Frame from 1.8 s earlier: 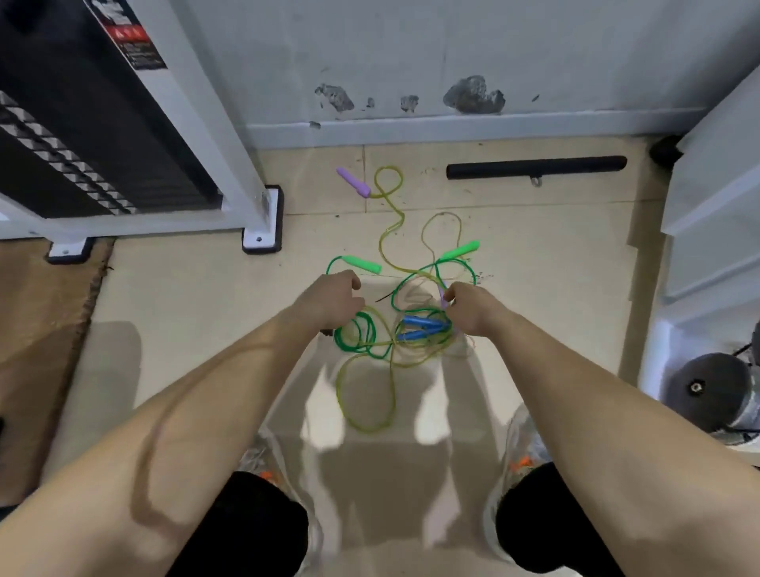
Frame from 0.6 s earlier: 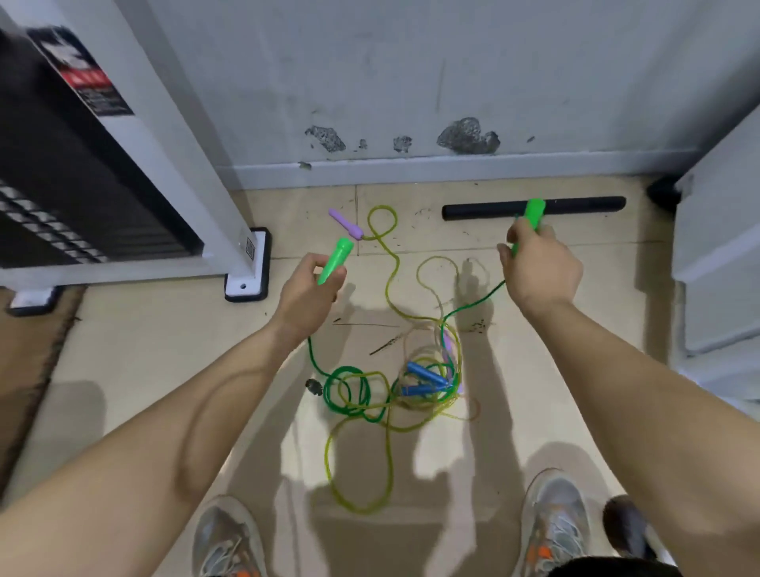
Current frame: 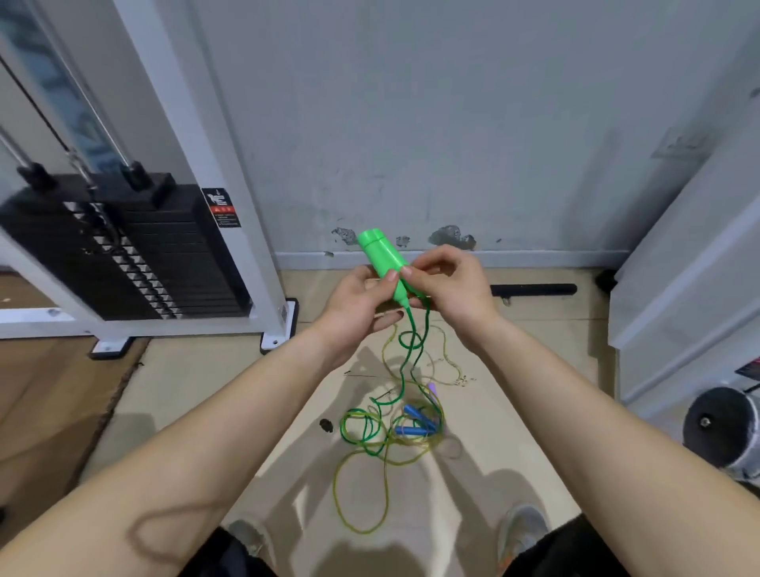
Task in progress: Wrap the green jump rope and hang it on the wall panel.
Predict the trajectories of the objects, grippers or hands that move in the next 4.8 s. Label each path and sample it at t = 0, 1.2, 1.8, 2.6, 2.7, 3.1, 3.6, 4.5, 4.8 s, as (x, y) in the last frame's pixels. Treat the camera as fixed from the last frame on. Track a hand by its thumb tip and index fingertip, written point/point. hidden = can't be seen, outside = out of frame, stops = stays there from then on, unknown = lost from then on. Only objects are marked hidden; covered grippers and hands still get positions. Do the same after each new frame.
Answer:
green jump rope: (398, 285) (380, 292) (386, 295) (371, 281) (375, 272) (405, 277) (348, 300) (432, 424) (424, 455)
thin jump rope with blue handles: (416, 422) (416, 422) (416, 422) (437, 367) (435, 360) (395, 397) stops
left hand: (396, 276)/(399, 276) (389, 292)/(381, 289) (400, 289)/(393, 293) (377, 302)/(365, 308) (391, 292)/(375, 296) (427, 294)/(410, 293) (332, 339)/(319, 333) (434, 452)/(414, 439) (406, 481)/(400, 452)
right hand: (401, 274)/(411, 271) (400, 240)/(402, 264) (400, 275)/(422, 290) (478, 136)/(506, 157) (467, 127)/(497, 147) (439, 169)/(447, 192) (457, 198)/(450, 222) (471, 335)/(466, 350) (470, 378)/(476, 391)

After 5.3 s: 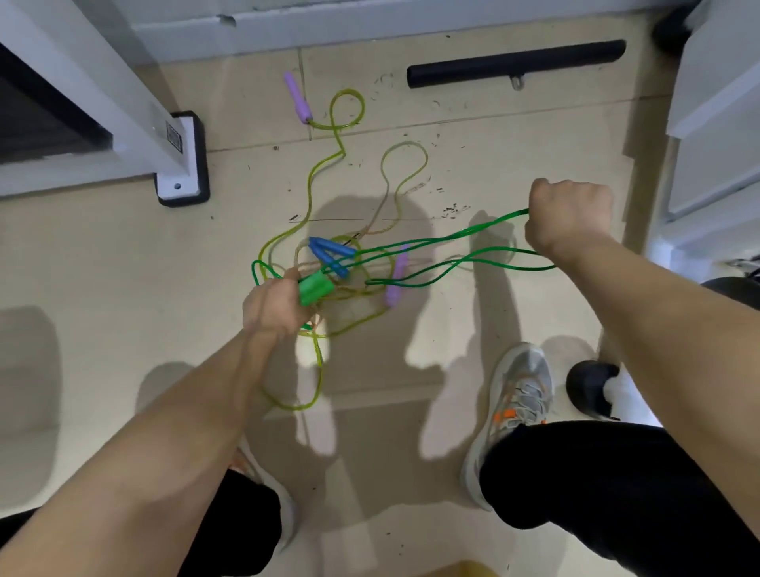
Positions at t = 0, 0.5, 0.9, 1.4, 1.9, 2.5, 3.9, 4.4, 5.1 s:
green jump rope: (332, 280) (240, 149) outside (44, 110) (279, 234) (355, 220) (431, 321) (435, 319) (374, 291)
left hand: (310, 310)/(297, 286) (241, 214)/(219, 185) (122, 152)/(91, 122) (102, 121)/(73, 124) (264, 195)/(260, 198) (350, 143)/(367, 149) (336, 318)/(335, 312) (429, 281)/(430, 281) (353, 210)/(370, 201)
right hand: (559, 220)/(549, 210) (558, 3)/(561, 8) unknown

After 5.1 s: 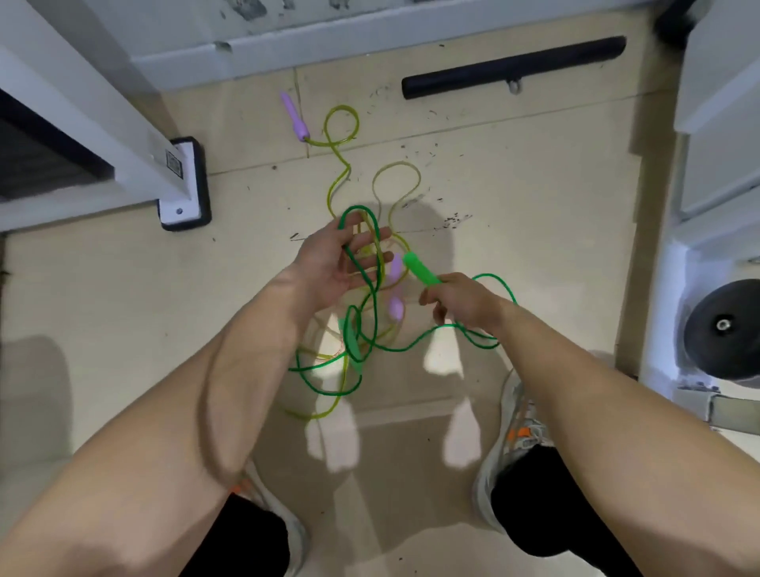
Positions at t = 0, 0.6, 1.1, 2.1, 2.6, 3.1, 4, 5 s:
green jump rope: (374, 309) (348, 319) (354, 300) (344, 323) (339, 317) (339, 308) (339, 322) (341, 311)
left hand: (348, 229)/(365, 219) (302, 213)/(316, 203) (266, 215)/(282, 203) (326, 238)/(333, 213) (331, 251)/(334, 223) (345, 248)/(341, 221) (372, 281)/(357, 251) (349, 233)/(361, 256)
right hand: (429, 298)/(426, 304) (373, 338)/(351, 328) (452, 261)/(465, 282) (361, 331)/(378, 339) (350, 305)/(351, 331) (330, 296)/(321, 304) (361, 264)/(362, 267) (355, 259)/(377, 257)

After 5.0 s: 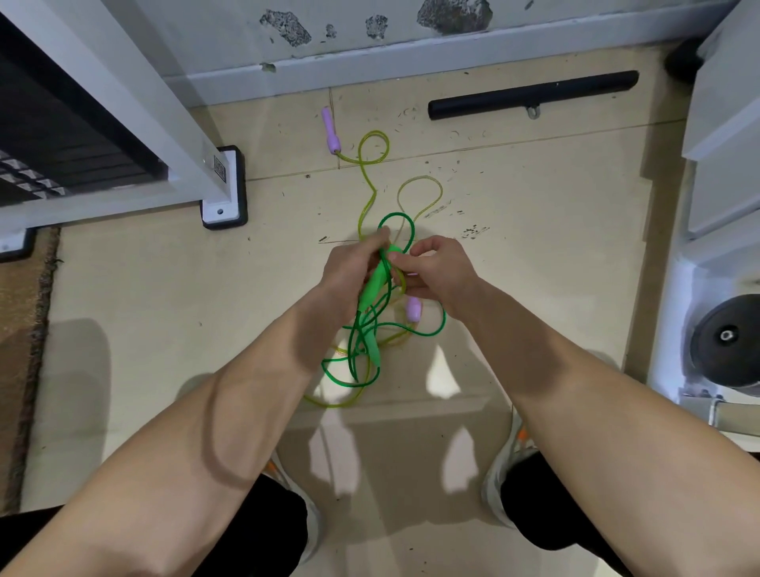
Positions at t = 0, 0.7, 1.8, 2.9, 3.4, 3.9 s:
green jump rope: (373, 303) (384, 303) (391, 327) (358, 308) (352, 200) outside
left hand: (384, 234)/(392, 256) (392, 259)/(396, 259) (335, 323)/(345, 321) (373, 288)/(353, 298) (378, 119)/(385, 116) outside
right hand: (389, 256)/(407, 256) (429, 220)/(432, 232) (480, 231)/(500, 243) (414, 260)/(401, 268) (360, 148)/(380, 141) (399, 164)/(424, 268)

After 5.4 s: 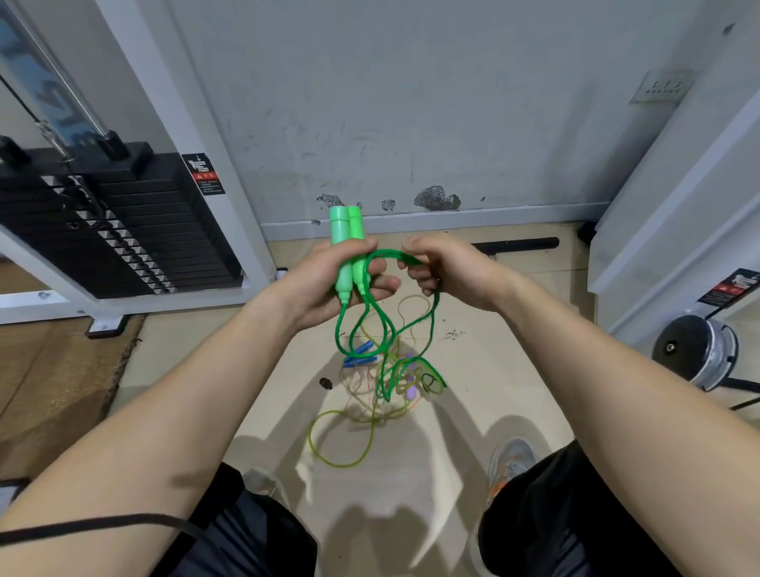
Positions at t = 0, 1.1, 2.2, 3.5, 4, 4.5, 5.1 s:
green jump rope: (362, 280) (376, 268) (278, 245) (321, 377) (282, 384) (328, 255) (321, 201)
yellow jump rope with purple handles: (370, 410) (370, 410) (370, 410) (427, 379) (416, 389) (396, 392) (382, 392)
left hand: (380, 244)/(377, 251) (395, 272)/(389, 285) (271, 223)/(271, 230) (303, 411)/(288, 386) (259, 397)/(258, 394) (340, 274)/(344, 276) (340, 216)/(345, 218)
right hand: (399, 253)/(407, 265) (376, 293)/(385, 320) (421, 281)/(413, 314) (499, 307)/(501, 326) (510, 316)/(509, 333) (435, 370)/(425, 346) (343, 345)/(336, 306)

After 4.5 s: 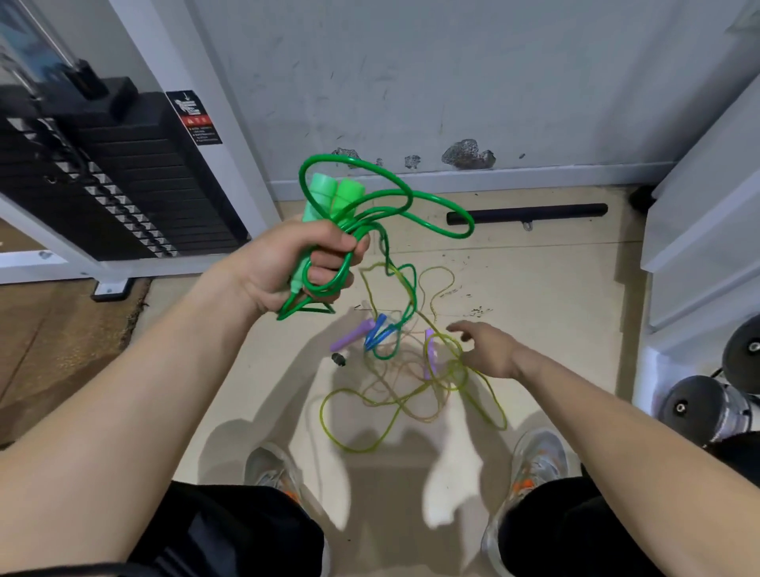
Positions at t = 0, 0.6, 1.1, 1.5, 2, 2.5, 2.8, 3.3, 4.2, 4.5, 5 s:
green jump rope: (338, 226) (326, 147) (238, 137) (200, 118) (316, 215) (347, 287) (388, 329) (405, 339) (378, 332) (387, 347) (355, 363)
yellow jump rope with purple handles: (416, 381) (401, 387) (419, 382) (430, 386) (434, 387) (440, 383) (440, 385) (443, 383) (449, 380) (447, 380) (454, 380)
left hand: (354, 254)/(360, 255) (355, 170)/(363, 173) (252, 128)/(253, 133) (213, 98)/(209, 107) (328, 216)/(324, 216) (355, 305)/(339, 296) (373, 341)/(378, 333) (397, 356)/(394, 344) (373, 347)/(368, 334) (374, 355)/(375, 338) (340, 385)/(338, 375)
right hand: (462, 359)/(451, 330) (357, 332)/(349, 284) (399, 301)/(424, 320) (430, 334)/(446, 355) (435, 318)/(441, 340) (446, 264)/(438, 297) (455, 270)/(435, 292) (468, 261)/(474, 286) (492, 305)/(481, 317) (452, 312)/(425, 288) (465, 242)/(484, 267)

